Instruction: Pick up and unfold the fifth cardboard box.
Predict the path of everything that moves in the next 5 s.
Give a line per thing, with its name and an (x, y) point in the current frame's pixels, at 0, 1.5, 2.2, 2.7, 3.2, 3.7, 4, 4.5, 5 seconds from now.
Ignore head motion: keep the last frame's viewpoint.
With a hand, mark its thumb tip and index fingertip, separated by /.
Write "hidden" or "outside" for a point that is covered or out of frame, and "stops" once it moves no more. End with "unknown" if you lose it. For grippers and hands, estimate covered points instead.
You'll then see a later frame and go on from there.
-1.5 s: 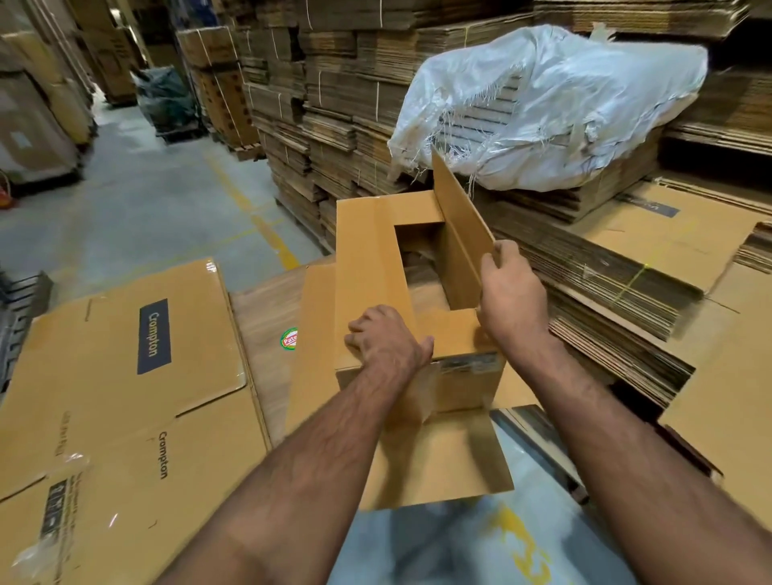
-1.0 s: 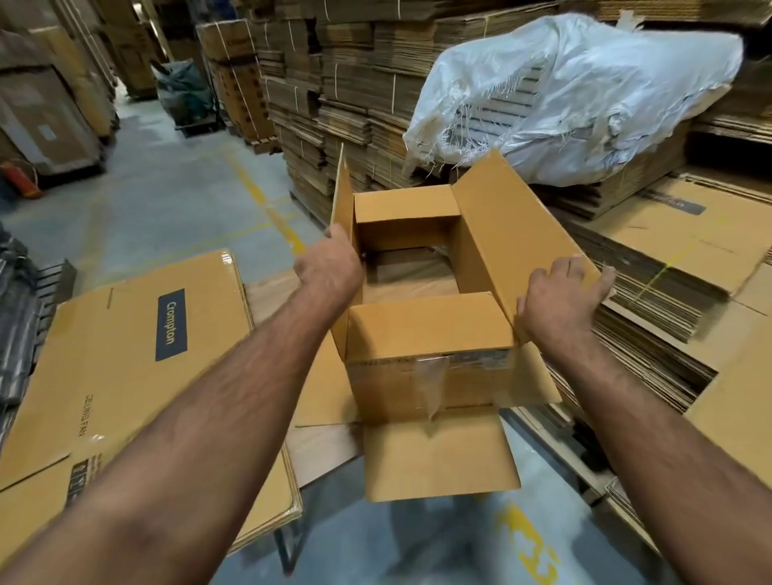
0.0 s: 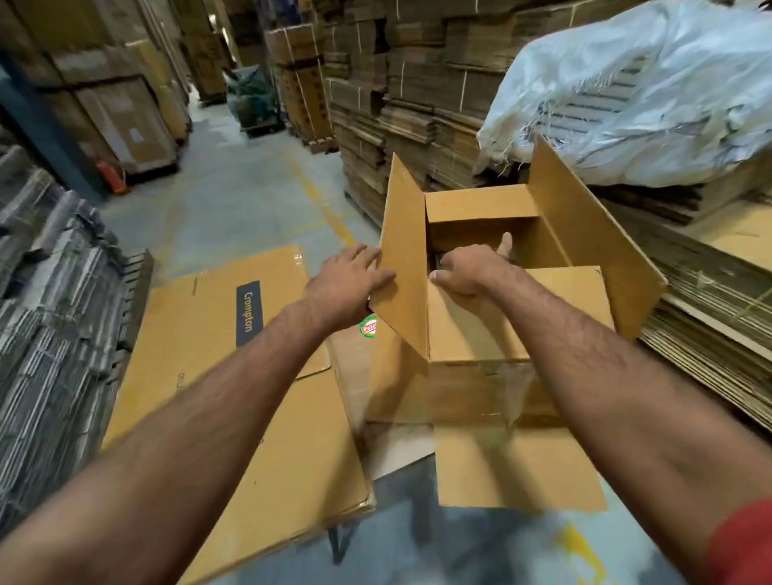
brown Crompton cardboard box: (501, 308) (461, 293) (424, 248) (486, 296) (494, 333) (509, 339) (503, 335) (482, 314) (532, 274)
left hand: (374, 299)/(392, 267) (361, 200)/(345, 184) (381, 200)/(371, 189) (394, 239)/(393, 239) (472, 276)/(440, 306) (453, 300)/(493, 285) (423, 271)/(447, 246) (401, 260)/(392, 231) (400, 176)/(377, 129)
right hand: (430, 270)/(449, 278) (630, 140)/(684, 146) (579, 223)/(593, 195) (506, 242)/(520, 245) (493, 316)/(499, 313) (495, 332)/(508, 327) (487, 306)/(520, 314) (509, 284)/(550, 298) (550, 177)/(602, 181)

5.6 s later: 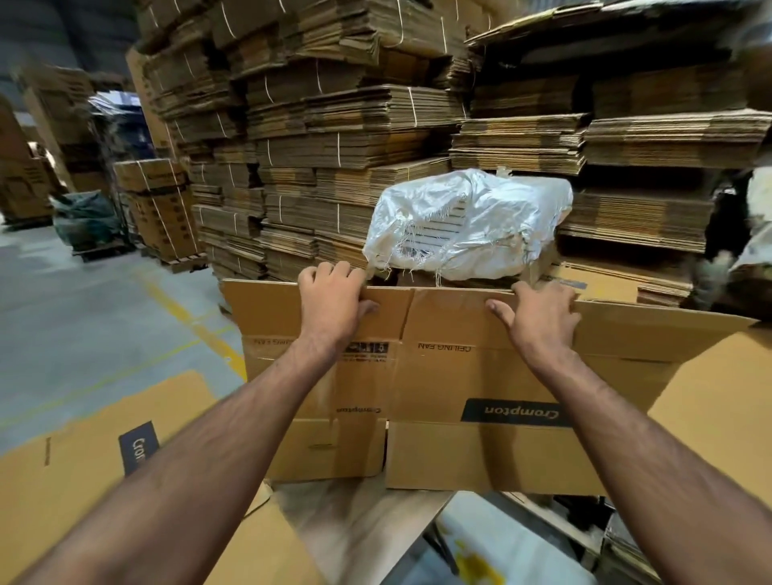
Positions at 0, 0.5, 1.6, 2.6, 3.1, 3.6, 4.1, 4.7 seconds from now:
brown Crompton cardboard box: (464, 386) (470, 386) (377, 389) (207, 361) (182, 354) (34, 394) outside outside
left hand: (380, 299)/(363, 279) (406, 308)/(384, 280) (245, 363)/(249, 360) (114, 319)/(132, 303) (119, 334)/(132, 329) outside outside outside
right hand: (489, 302)/(519, 301) (458, 310)/(482, 313) (410, 297)/(423, 270) (262, 434)/(273, 382) (233, 463)/(245, 392) (272, 435)/(239, 405) outside outside

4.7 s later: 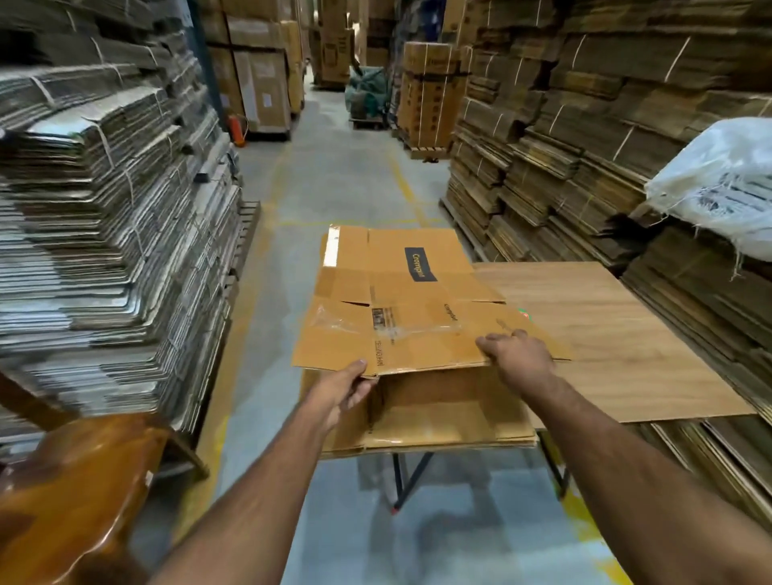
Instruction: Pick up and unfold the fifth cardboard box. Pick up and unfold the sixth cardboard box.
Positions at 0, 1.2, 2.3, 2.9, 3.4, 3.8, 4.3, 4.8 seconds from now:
brown Crompton cardboard box: (410, 302) (406, 330) (684, 551) stops
left hand: (365, 363)/(368, 368) (340, 437)/(333, 471) outside unknown
right hand: (502, 351)/(480, 341) (482, 466)/(482, 415) outside unknown

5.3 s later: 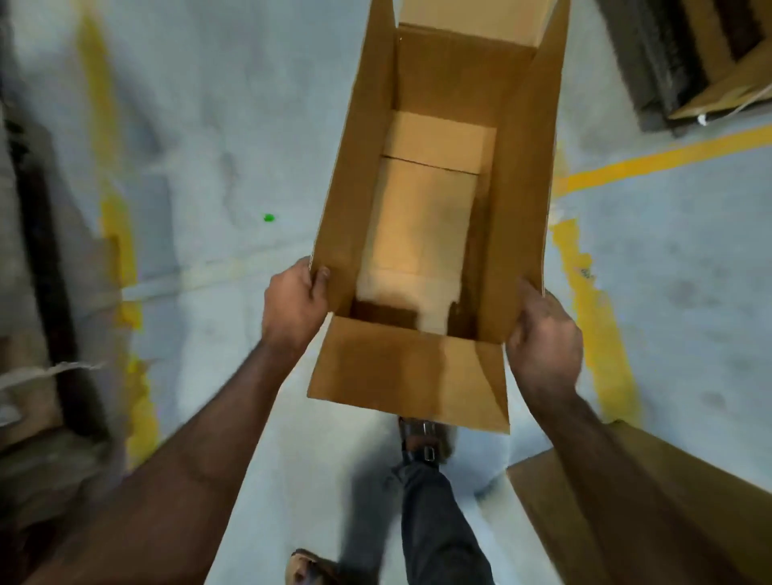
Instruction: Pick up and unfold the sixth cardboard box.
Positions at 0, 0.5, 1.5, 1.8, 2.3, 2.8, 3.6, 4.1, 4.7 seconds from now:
brown Crompton cardboard box: (434, 211) (33, 200) hidden hidden hidden hidden hidden hidden hidden

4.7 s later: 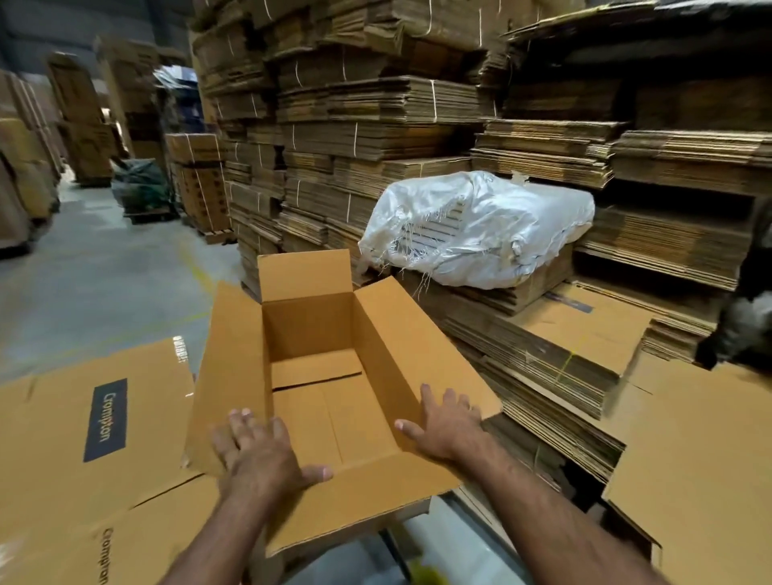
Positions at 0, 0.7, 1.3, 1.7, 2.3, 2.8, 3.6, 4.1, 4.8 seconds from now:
brown Crompton cardboard box: (332, 392) (333, 405) (336, 390) (330, 377) (370, 336) (357, 327) (371, 382) (370, 372) (370, 372)
left hand: (329, 462)/(268, 415) (334, 478)/(300, 427) (363, 470)/(350, 473) (343, 412)/(335, 425) (283, 346)/(316, 353) (345, 435)/(375, 426) (359, 429)/(369, 432) (377, 401)/(351, 372) (378, 402)/(351, 370)
right hand: (397, 421)/(428, 381) (393, 464)/(423, 395) (399, 479)/(422, 412) (390, 422)/(459, 389) (376, 341)/(456, 319) (333, 404)/(326, 319) (370, 423)/(363, 393) (382, 376)/(381, 357) (380, 364)/(378, 369)

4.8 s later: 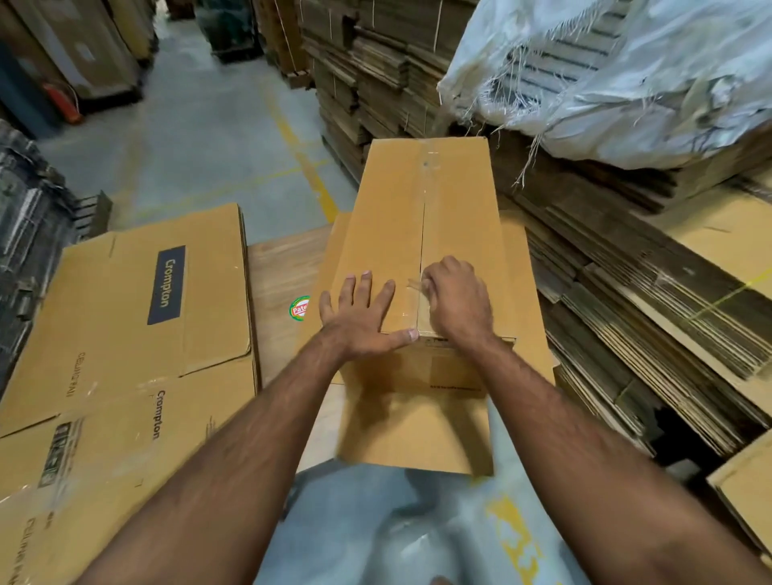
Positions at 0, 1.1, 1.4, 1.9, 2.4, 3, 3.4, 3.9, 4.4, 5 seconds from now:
brown Crompton cardboard box: (425, 277) (425, 277) (425, 277) (425, 277) (425, 277) (425, 277) (427, 285) (432, 307) (441, 275) (451, 271)
left hand: (416, 330)/(391, 279) (412, 333)/(387, 279) (398, 341)/(386, 280) (415, 341)/(387, 280) (414, 344)/(386, 280) (399, 346)/(388, 284) (378, 323)/(366, 298) (401, 310)/(403, 294) (373, 256)/(358, 245) (348, 246)/(305, 229)
right hand: (428, 279)/(426, 283) (449, 279)/(437, 289) (436, 290)/(427, 300) (421, 371)/(413, 379) (445, 416)/(424, 416) (498, 382)/(486, 404) (474, 312)/(512, 318) (395, 345)/(439, 295) (481, 322)/(459, 264) (417, 286)/(459, 263)

